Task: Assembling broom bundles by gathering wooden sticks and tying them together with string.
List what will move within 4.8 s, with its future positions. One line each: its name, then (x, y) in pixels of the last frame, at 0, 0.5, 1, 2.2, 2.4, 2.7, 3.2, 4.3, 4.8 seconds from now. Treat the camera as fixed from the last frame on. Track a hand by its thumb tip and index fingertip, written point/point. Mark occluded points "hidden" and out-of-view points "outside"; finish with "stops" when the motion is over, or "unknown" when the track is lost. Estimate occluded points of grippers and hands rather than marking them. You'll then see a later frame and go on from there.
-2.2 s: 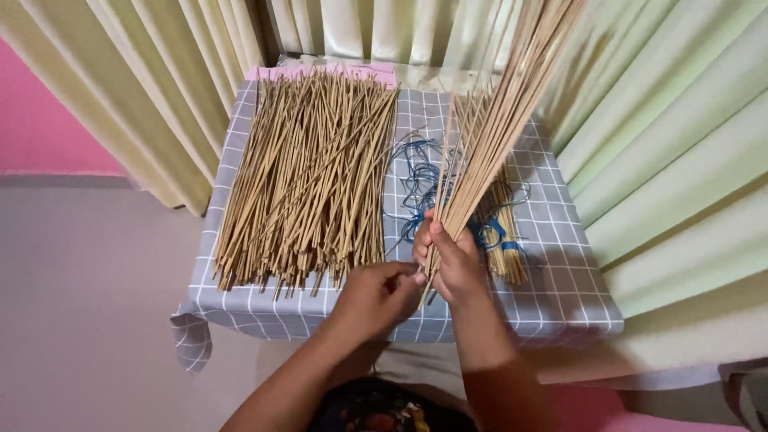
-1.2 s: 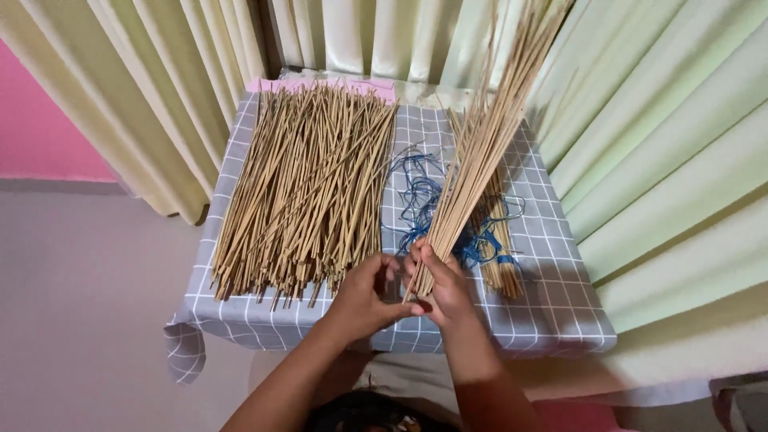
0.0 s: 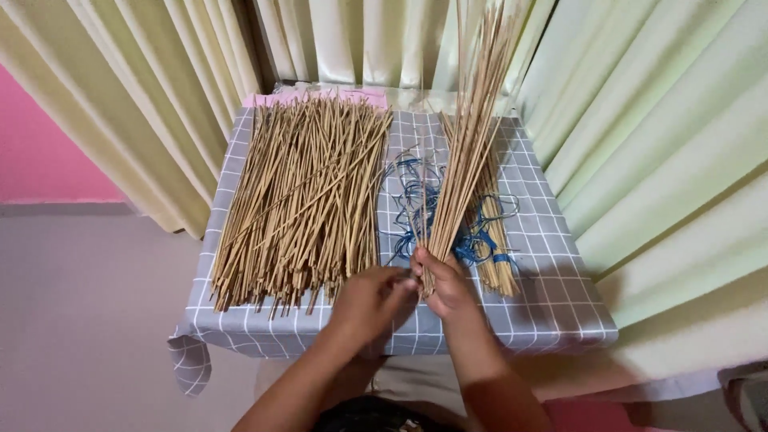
untied bunch of thin wooden sticks: (466, 156) (478, 148) (459, 150) (421, 168) (433, 167) (442, 169) (453, 173) (455, 170) (449, 163)
left hand: (412, 288)/(408, 275) (417, 273)/(418, 277) (323, 246)/(315, 250) (403, 285)/(407, 297) (399, 283)/(401, 299) (391, 284)/(393, 297) (321, 259)/(321, 265) (338, 259)/(334, 252) (400, 303)/(399, 296)
right hand: (418, 248)/(421, 256) (414, 248)/(416, 255) (421, 245)/(417, 239) (405, 253)/(403, 267) (404, 255)/(400, 261) (403, 257)/(402, 255) (411, 250)/(412, 259) (407, 251)/(406, 249) (401, 261)/(404, 259)

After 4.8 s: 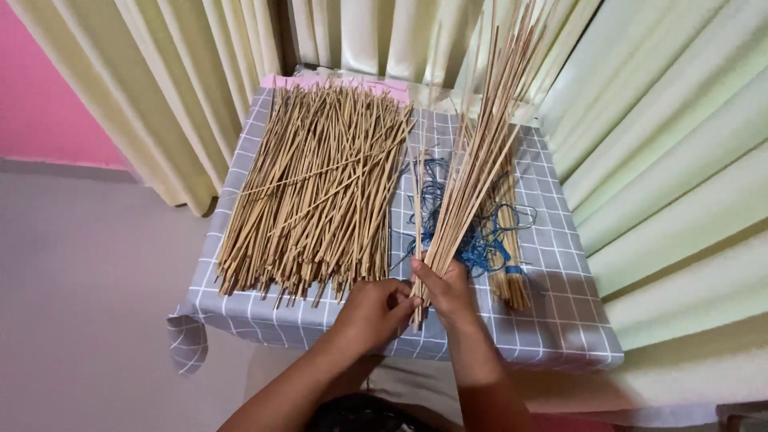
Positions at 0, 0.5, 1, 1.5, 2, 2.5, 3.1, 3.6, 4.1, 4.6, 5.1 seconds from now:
untied bunch of thin wooden sticks: (475, 168) (472, 172) (485, 184) (480, 172) (497, 171) (489, 181) (462, 172) (478, 184) stops
left hand: (414, 306)/(412, 298) (406, 299)/(410, 305) (343, 241)/(347, 246) (435, 309)/(417, 317) (341, 250)/(346, 261) (351, 247)/(334, 236) (409, 292)/(420, 294) (329, 245)/(327, 246) (260, 208)/(263, 201) (280, 234)/(268, 230) (381, 272)/(378, 272)
right hand: (414, 262)/(418, 260) (410, 259)/(411, 257) (423, 256)/(421, 252) (420, 257)/(418, 254) (432, 250)/(425, 254) (432, 249)/(426, 259) (429, 252)/(417, 258) (433, 250)/(423, 257) (432, 250)/(422, 256) (431, 252)/(422, 257) (424, 255)/(418, 251)

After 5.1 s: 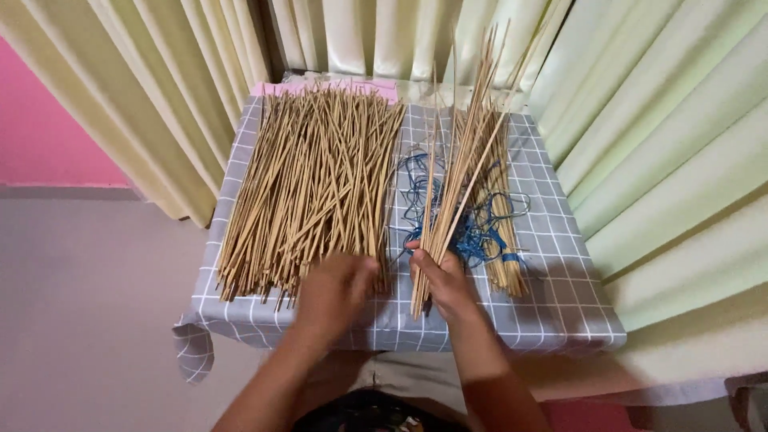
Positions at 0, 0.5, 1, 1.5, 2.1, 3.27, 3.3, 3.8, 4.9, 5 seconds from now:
untied bunch of thin wooden sticks: (460, 178) (455, 164) (471, 170) (463, 169) (472, 172) (476, 178) (478, 177) (489, 178) (447, 168) (445, 158)
left hand: (372, 267)/(370, 268) (397, 290)/(399, 299) (345, 242)/(327, 260) (413, 288)/(408, 308) (323, 235)/(320, 252) (346, 266)/(357, 273) (344, 266)/(355, 271) (229, 236)/(232, 249) (422, 288)/(413, 318) (413, 289)/(408, 314)
right hand: (416, 248)/(410, 245) (406, 255)/(406, 249) (417, 247)/(412, 244) (410, 254)/(404, 249) (417, 250)/(409, 254) (423, 248)/(419, 260) (425, 247)/(420, 257) (432, 246)/(426, 251) (413, 251)/(406, 269) (411, 253)/(401, 267)

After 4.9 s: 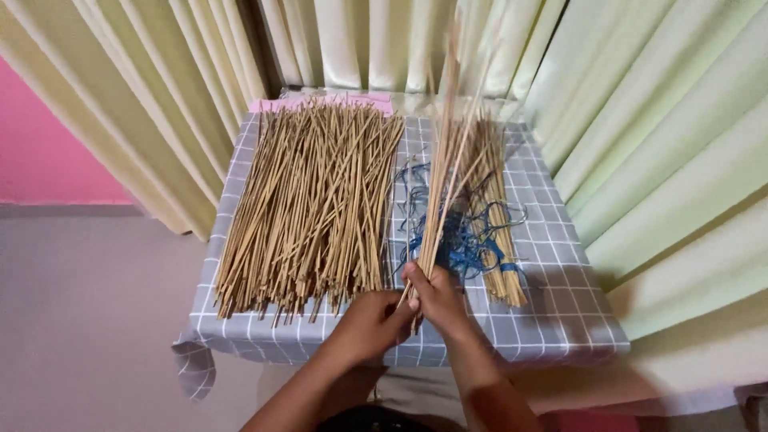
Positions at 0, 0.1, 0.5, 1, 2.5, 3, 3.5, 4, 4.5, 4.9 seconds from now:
untied bunch of thin wooden sticks: (442, 180) (438, 171) (462, 178) (473, 173) (491, 175) (479, 161) (444, 184) (437, 181) (471, 184) (477, 177)
left hand: (418, 302)/(409, 332) (409, 302)/(404, 328) (389, 292)/(386, 301) (299, 260)/(289, 269) (263, 241)/(267, 238) (286, 243)/(280, 267) (405, 304)/(410, 318) (392, 295)/(399, 310) (286, 237)/(269, 248) (279, 248)/(282, 260)
right hand: (409, 263)/(403, 281) (407, 265)/(398, 279) (419, 263)/(404, 264) (422, 260)/(409, 263) (440, 267)/(430, 258) (433, 268)/(432, 246) (411, 268)/(389, 280) (402, 271)/(392, 299) (435, 272)/(423, 271) (437, 270)/(423, 271)

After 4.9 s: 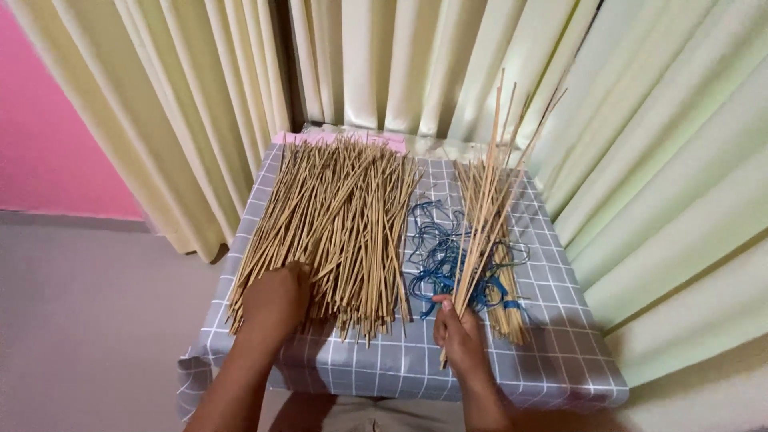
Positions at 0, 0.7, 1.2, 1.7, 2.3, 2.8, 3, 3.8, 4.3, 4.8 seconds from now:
untied bunch of thin wooden sticks: (487, 216) (446, 205) (515, 210) (501, 212) (448, 224) (495, 198) (489, 221) (482, 205) (447, 205) (440, 178)
left hand: (301, 268)/(301, 280) (410, 318)/(419, 323) (283, 250)/(289, 260) (306, 264)/(297, 285) (419, 323)/(427, 331) (320, 272)/(318, 263) (276, 246)/(277, 255) (331, 289)/(338, 276) (407, 296)/(411, 282) (374, 261)/(390, 265)
right hand: (446, 300)/(432, 301) (415, 299)/(391, 296) (463, 299)/(447, 306) (460, 300)/(450, 296) (426, 300)/(398, 295) (463, 288)/(448, 284) (476, 295)/(463, 294) (465, 297)/(457, 295) (410, 300)/(407, 287) (429, 267)/(415, 257)

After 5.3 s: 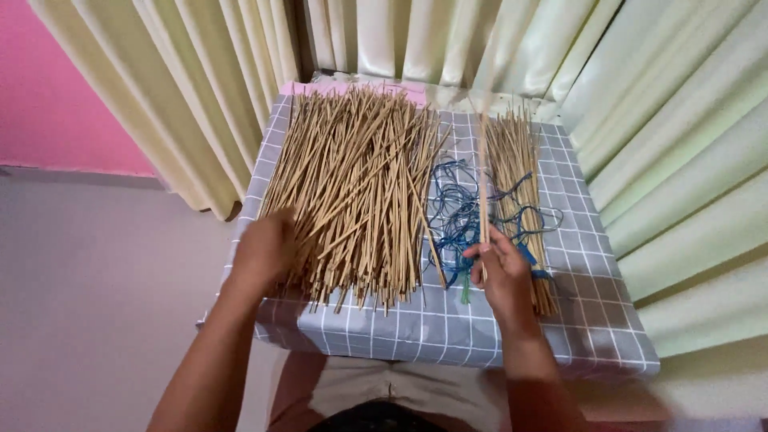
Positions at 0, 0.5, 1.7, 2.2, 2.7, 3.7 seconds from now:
untied bunch of thin wooden sticks: (484, 162) (396, 155) (369, 157) stops
left hand: (294, 230)/(295, 218) (311, 237)/(310, 221) (421, 70)/(393, 64) unknown
right hand: (486, 245)/(488, 223) (410, 236)/(407, 208) (466, 246)/(457, 236) (462, 252)/(454, 244) (461, 254)/(453, 243) (546, 271)/(544, 280)

